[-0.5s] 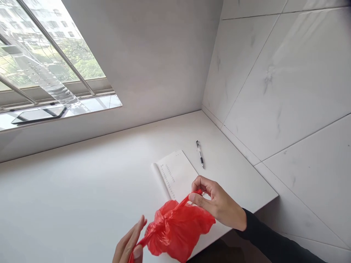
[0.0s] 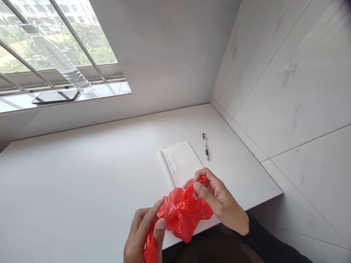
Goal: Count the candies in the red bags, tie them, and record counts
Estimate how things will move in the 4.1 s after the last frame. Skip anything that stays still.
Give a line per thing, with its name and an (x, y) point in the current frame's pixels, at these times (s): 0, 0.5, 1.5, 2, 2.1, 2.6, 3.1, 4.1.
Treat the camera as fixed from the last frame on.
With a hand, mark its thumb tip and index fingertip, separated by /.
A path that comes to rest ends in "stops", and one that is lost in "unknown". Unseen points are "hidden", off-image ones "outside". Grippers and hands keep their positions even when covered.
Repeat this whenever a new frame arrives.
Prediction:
red plastic bag of candies: (182, 213) (180, 219) outside outside outside outside (149, 254) (165, 237)
right hand: (196, 182)/(197, 187) (204, 183)/(202, 189) unknown

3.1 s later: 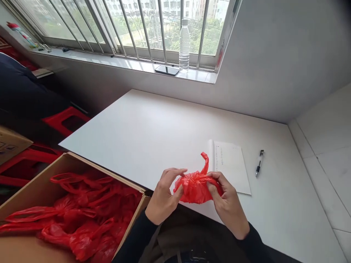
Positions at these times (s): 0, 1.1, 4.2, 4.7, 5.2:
red plastic bag of candies: (196, 187) (220, 182) (202, 194) (205, 190) (200, 193)
left hand: (184, 184)/(186, 177) (194, 179)/(189, 173) (187, 181)/(183, 180) (187, 173)/(180, 175) (184, 191)/(178, 181)
right hand: (208, 181)/(204, 180) (269, 198)/(278, 195) (213, 193)/(205, 191) unknown

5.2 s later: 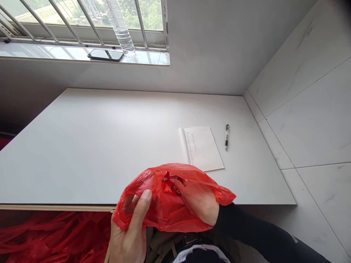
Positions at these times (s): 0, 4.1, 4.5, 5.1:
red plastic bag of candies: (171, 197) hidden hidden (200, 193)
left hand: (150, 205)/(144, 194) outside (49, 254)/(67, 224) (142, 166)/(159, 181)

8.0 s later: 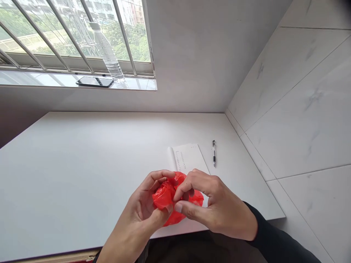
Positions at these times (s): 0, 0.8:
red plastic bag of candies: (177, 199) (172, 210)
left hand: (172, 193)/(172, 181) (159, 203)/(170, 201)
right hand: (178, 211)/(178, 208) (172, 193)/(167, 193)

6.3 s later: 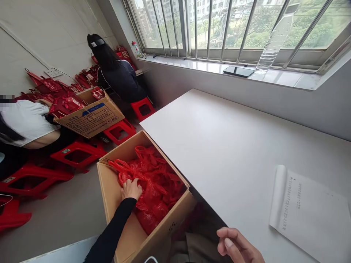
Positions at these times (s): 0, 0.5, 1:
red plastic bag of candies: (146, 199) (154, 196) (145, 200)
left hand: (142, 185)/(139, 179) (152, 181)/(150, 176) (100, 203)/(99, 202)

